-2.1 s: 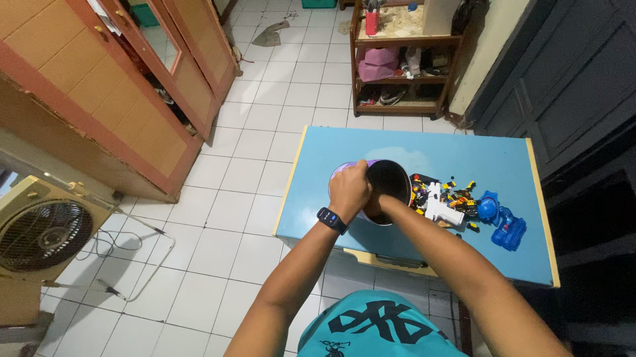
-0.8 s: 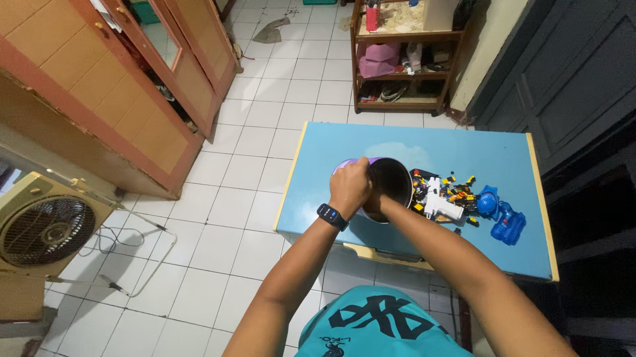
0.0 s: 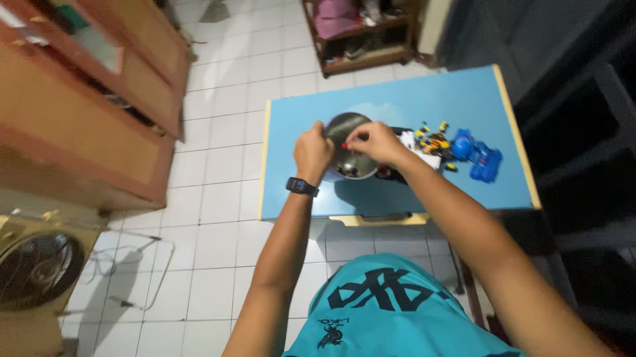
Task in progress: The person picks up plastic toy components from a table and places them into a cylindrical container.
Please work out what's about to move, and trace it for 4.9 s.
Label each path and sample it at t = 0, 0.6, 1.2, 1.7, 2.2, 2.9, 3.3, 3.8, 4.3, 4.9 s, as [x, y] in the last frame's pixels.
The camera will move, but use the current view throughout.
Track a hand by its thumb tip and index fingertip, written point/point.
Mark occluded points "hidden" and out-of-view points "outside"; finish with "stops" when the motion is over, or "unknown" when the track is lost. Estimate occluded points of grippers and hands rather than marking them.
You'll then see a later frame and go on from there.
purple cylindrical tin with metal interior: [348, 147] [355, 139] [358, 136] [360, 136] [360, 138] [359, 141] [358, 125] [363, 129] [345, 130] [318, 140]
small red toy piece: [345, 146] [417, 135] hidden hidden hidden hidden hidden hidden hidden hidden
left hand: [323, 138]/[322, 133] [324, 131]/[322, 130] [329, 129]/[326, 126] [332, 128]/[329, 124] [333, 130]/[330, 126] [333, 133]/[332, 125] [329, 109]/[329, 105] [344, 112]/[342, 102] [316, 118]/[319, 106] [284, 137]/[282, 138]
right hand: [350, 146]/[349, 145] [414, 138]/[416, 135] [403, 149]/[403, 150] [398, 152]/[397, 153] [394, 149]/[395, 149] [399, 149]/[399, 145] [400, 137]/[403, 133] [386, 130]/[380, 111] [384, 116]/[379, 110] [380, 159]/[379, 148]

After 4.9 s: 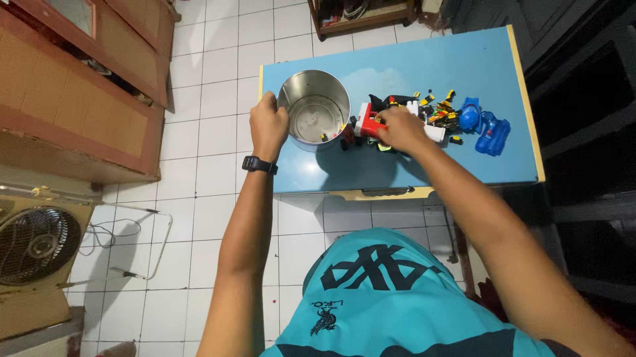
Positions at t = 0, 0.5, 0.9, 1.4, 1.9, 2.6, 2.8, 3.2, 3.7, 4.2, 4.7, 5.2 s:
purple cylindrical tin with metal interior: [314, 110] [299, 133] [306, 146] stops
red toy car with black wheels: [350, 134] [338, 135] [334, 135] [330, 128] [334, 127] [343, 119] [341, 107] [287, 134] [306, 152] [311, 157] [312, 161] [319, 158]
left hand: [278, 108]/[276, 108] [268, 137]/[267, 138] [277, 153]/[277, 155] [283, 157]/[283, 161] [282, 159]/[285, 163] [282, 158]/[283, 162] [285, 154]/[282, 162] [277, 144]/[287, 157] [279, 143]/[286, 152] [277, 144]/[285, 152] [279, 144]/[287, 154] [286, 140]/[283, 151]
right hand: [381, 130]/[381, 117] [349, 139]/[346, 125] [340, 140]/[341, 125] [340, 129]/[338, 117] [345, 128]/[343, 113] [352, 114]/[353, 101] [352, 101]/[355, 91] [303, 125]/[294, 112] [315, 152]/[306, 142] [312, 161]/[310, 155] [314, 160]/[312, 155] [340, 111]/[340, 102]

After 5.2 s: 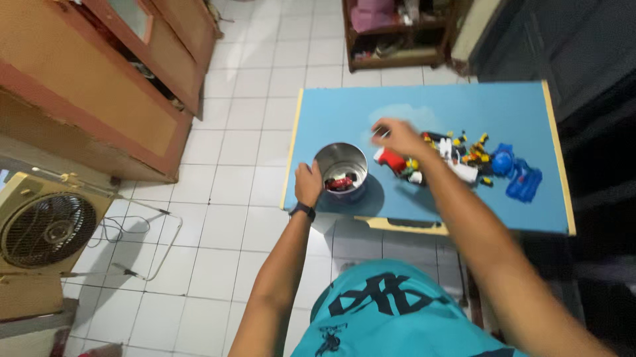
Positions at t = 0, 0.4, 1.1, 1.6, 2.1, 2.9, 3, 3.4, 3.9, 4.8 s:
red and white toy gun: [391, 160] [396, 145] [394, 146] [392, 135] [348, 157] [339, 172] [341, 175] hidden hidden [336, 168]
white toy gun: [455, 165] [455, 165] [455, 165] [455, 165] [455, 165] [455, 165] [455, 165] [455, 165] [455, 165] [442, 160]
left hand: [316, 161]/[310, 170] [340, 155]/[321, 141] [338, 157]/[319, 144] [333, 154]/[318, 144] [311, 148]/[311, 143] [330, 160]/[330, 151] [330, 161]/[330, 152] [329, 162]/[328, 153] [330, 162]/[331, 153] [395, 157]/[396, 142]
right hand: [374, 141]/[374, 131] [391, 159]/[397, 143] [394, 164]/[388, 151] [398, 156]/[391, 135] [369, 169]/[354, 150] [343, 175]/[335, 162] [342, 175]/[335, 162] [340, 176]/[337, 168] [343, 176]/[341, 173] [430, 144]/[432, 130]

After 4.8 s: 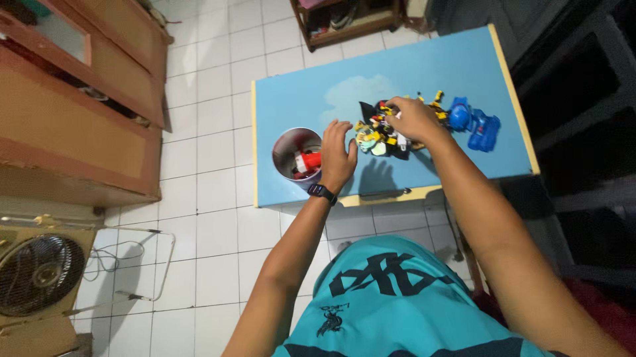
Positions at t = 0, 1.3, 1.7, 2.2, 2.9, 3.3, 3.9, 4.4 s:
white toy gun: [399, 134] [413, 123] [416, 120] [421, 114] [418, 107] [350, 110] [286, 147] [288, 153]
left hand: [353, 141]/[350, 126] [396, 163]/[392, 149] [404, 160]/[394, 140] [401, 161]/[394, 146] [393, 160]/[388, 145] [324, 157]/[318, 145] [264, 158]/[266, 148] [274, 159]/[273, 152]
right hand: [386, 119]/[385, 105] [423, 136]/[416, 117] [425, 130]/[420, 114] [429, 123]/[423, 108] [424, 107]/[427, 93] [364, 101]/[368, 91] [291, 142]/[293, 132] [290, 152]/[293, 142]

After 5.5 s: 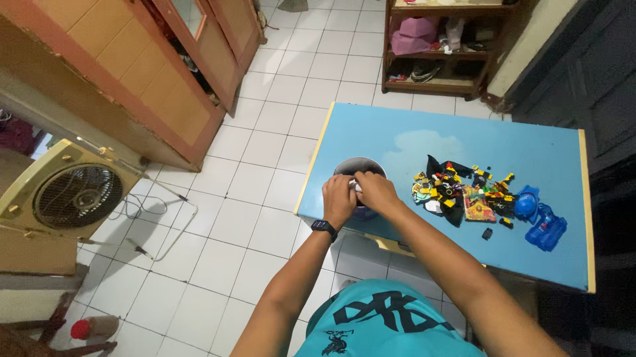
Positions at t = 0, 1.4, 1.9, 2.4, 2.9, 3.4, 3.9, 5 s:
round blue plastic toy: [526, 203] [523, 194] [514, 194] [523, 189] [536, 174] [436, 153] [363, 170] [367, 172]
left hand: [353, 187]/[353, 178] [501, 211]/[506, 195] [501, 214]/[501, 201] [500, 216]/[499, 205] [498, 217]/[497, 205] [420, 180]/[415, 165] [352, 178]/[353, 168] [372, 187]/[362, 169]
right hand: [358, 193]/[358, 180] [537, 213]/[555, 181] [520, 212]/[524, 177] [531, 203]/[536, 175] [537, 186]/[550, 163] [437, 169]/[442, 138] [357, 179]/[357, 166] [365, 177]/[374, 168]

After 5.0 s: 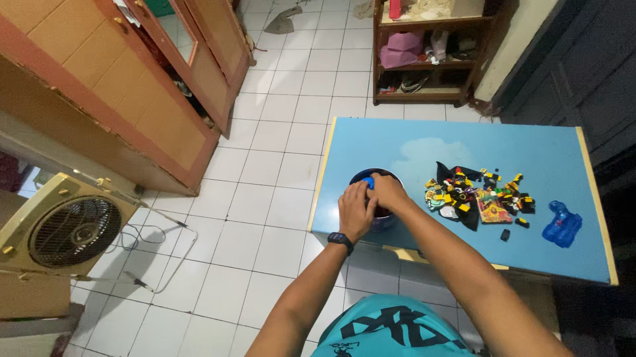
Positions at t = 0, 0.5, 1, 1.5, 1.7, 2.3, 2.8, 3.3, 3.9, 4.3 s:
round blue plastic toy: [369, 183] [358, 176] stops
translucent blue water gun: [562, 225] [562, 225] [558, 212] [566, 214] [562, 210] [571, 198] [527, 183] [472, 202] [436, 198] [424, 198]
left hand: [375, 199]/[365, 182] [423, 190]/[416, 172] [535, 208]/[528, 190] [537, 215]/[526, 200] [536, 218]/[524, 206] [533, 219]/[524, 214] [471, 160]/[507, 180] [446, 194]/[455, 198] [433, 205]/[435, 201] [424, 206]/[424, 200]
right hand: [367, 189]/[374, 179] [423, 174]/[429, 163] [549, 217]/[566, 199] [535, 229]/[562, 203] [537, 228]/[560, 206] [554, 206]/[581, 196] [540, 205]/[537, 173] [493, 217]/[471, 186] [434, 204]/[430, 179] [425, 197]/[420, 178]

